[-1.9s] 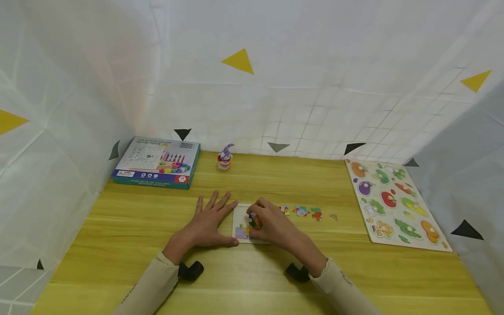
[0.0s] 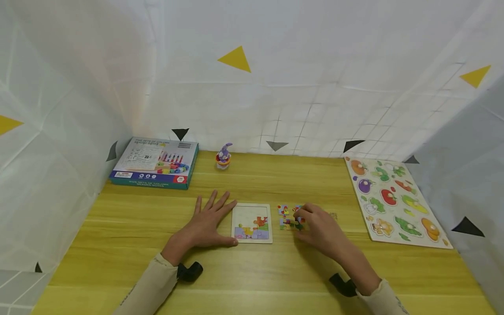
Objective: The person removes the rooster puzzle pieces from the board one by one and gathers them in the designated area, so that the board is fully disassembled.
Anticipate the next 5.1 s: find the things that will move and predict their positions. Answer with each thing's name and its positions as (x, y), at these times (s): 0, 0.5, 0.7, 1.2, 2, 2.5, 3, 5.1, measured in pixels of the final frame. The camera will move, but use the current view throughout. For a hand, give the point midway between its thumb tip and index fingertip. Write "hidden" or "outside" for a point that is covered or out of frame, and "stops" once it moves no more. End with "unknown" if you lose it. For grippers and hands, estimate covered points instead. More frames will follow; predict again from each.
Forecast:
right hand: (300, 227) (304, 228) (304, 228) (304, 227) (292, 226) (282, 226) (272, 225) (266, 225)

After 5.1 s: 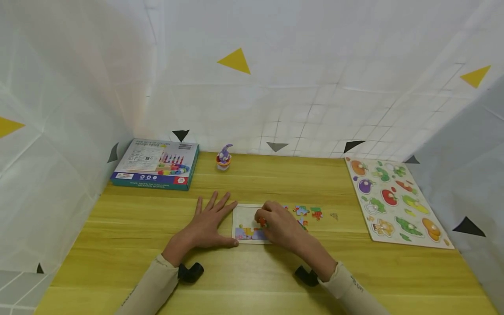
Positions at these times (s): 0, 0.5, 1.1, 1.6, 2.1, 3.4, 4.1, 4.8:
red and green puzzle piece: (261, 222) (267, 222) (281, 224) (295, 224) (308, 225) (318, 225) stops
right hand: (266, 226) (271, 226) (285, 228) (299, 229) (310, 230) (322, 231) (309, 229) (284, 231)

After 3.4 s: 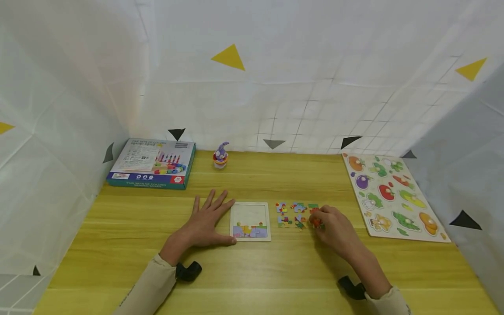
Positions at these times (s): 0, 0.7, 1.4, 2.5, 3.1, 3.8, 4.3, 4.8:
right hand: (319, 227) (306, 226) (281, 228) (254, 226) (244, 228) (240, 231) stops

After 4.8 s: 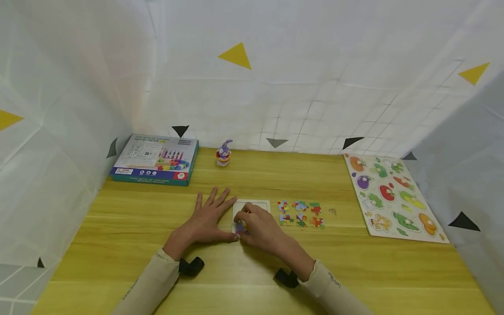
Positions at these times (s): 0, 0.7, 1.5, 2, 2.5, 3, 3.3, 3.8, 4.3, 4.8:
purple corner puzzle piece: (240, 227) (242, 226) (259, 232) (273, 232) (283, 233) stops
right hand: (242, 229) (242, 229) (260, 235) (276, 234) (285, 235) stops

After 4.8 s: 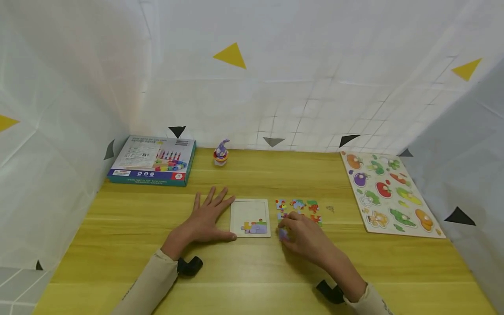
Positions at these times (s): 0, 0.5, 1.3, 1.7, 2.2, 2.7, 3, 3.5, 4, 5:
yellow and purple puzzle piece: (247, 227) (247, 227) (247, 227) (247, 227) (248, 227) (248, 228) (249, 227) (249, 227) (250, 228) (269, 230)
right hand: (285, 235) (276, 231) (257, 229) (253, 229) (250, 230) (250, 231) (250, 231) (251, 232) (251, 232) (271, 235)

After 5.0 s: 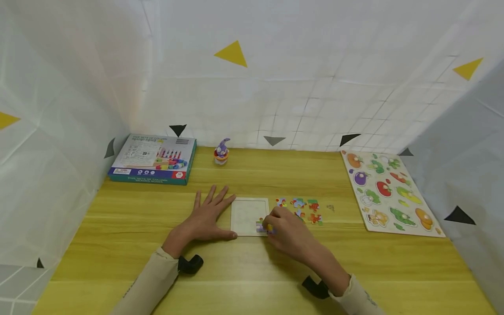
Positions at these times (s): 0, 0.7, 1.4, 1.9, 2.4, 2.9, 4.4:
yellow and purple puzzle piece: (270, 228) (292, 230) (303, 233) (304, 235) (303, 235) hidden hidden
right hand: (272, 233) (292, 235) (303, 238) (303, 239) (301, 235) (284, 231) (263, 228)

